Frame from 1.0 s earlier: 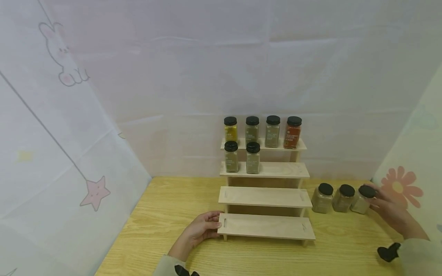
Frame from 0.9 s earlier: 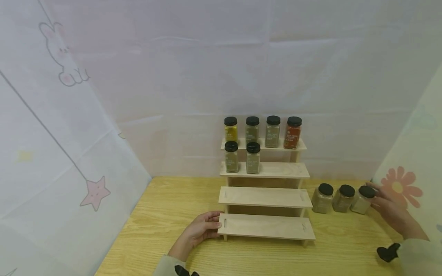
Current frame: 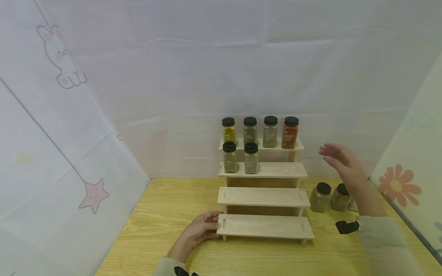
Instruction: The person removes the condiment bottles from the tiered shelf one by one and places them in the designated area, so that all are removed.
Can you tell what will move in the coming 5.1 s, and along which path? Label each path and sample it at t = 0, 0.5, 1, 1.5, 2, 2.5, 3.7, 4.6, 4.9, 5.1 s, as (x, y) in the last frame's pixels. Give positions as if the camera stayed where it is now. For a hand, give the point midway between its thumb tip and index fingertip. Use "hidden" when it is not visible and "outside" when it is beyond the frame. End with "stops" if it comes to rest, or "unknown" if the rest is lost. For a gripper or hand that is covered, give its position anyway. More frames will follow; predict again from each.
black-lidded jar of grey-green spice: (251, 159) (251, 159) (251, 159) (251, 159) (251, 159) (251, 159) (251, 158) (280, 164) (295, 166) (306, 169)
right hand: (319, 152) (294, 148) (275, 150) (264, 150) (256, 150) (250, 149) (244, 150) (274, 156) (289, 159) (301, 161)

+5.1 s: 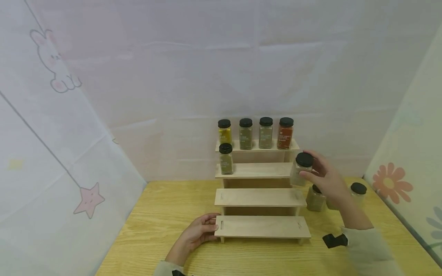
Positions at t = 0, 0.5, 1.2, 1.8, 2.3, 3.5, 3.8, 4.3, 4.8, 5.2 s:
black-lidded jar of grey-green spice: (301, 169) (327, 176) (362, 185) (379, 192) (383, 198) (376, 202) stops
right hand: (297, 161) (324, 168) (360, 177) (376, 182) (379, 190) (371, 192) (370, 193) (370, 193) (375, 184) (358, 165)

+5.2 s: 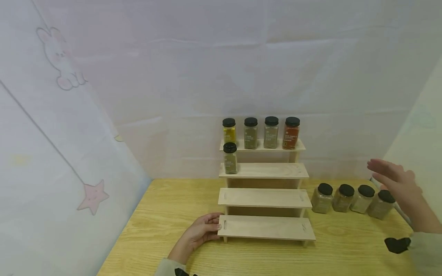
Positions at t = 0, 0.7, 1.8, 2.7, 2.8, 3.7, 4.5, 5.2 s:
black-lidded jar of olive-green spice: (231, 158) (231, 158) (231, 158) (231, 158) (231, 158) (231, 158) (232, 157) (261, 163)
right hand: (366, 167) (328, 160) (277, 152) (244, 148) (243, 148) (226, 149) (223, 150) (253, 155)

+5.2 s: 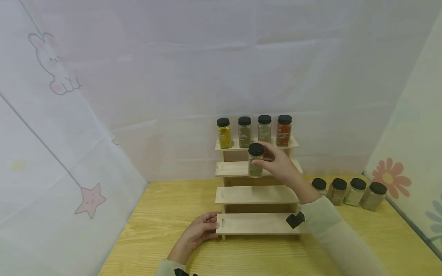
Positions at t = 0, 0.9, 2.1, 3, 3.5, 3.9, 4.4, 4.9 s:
black-lidded jar of olive-green spice: (256, 160) (298, 172) (327, 194) (329, 210) (328, 213) stops
right hand: (247, 152) (292, 164) (323, 187) (323, 202) stops

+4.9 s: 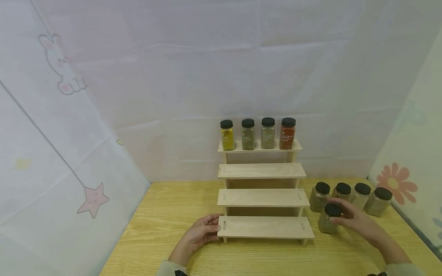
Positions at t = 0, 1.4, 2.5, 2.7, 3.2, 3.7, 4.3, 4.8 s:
black-lidded jar of red spice: (287, 133) (287, 133) (287, 134) (287, 133) (297, 135) (319, 146) (345, 167) (355, 182)
right hand: (324, 207) (295, 133) (279, 126) (280, 124) (289, 127) (313, 140) (340, 160) (350, 174)

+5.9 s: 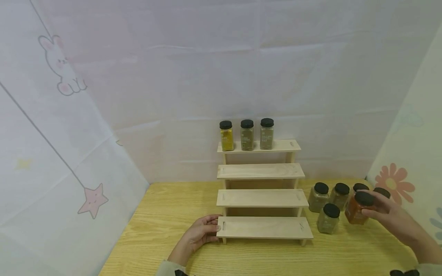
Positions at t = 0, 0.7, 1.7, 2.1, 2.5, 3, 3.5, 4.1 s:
black-lidded jar of red spice: (359, 208) (355, 216) (353, 218) (353, 218) (353, 218) (353, 218) hidden hidden
right hand: (355, 199) (350, 207) (349, 205) (344, 175) (320, 152) (297, 133) (277, 127) (266, 124)

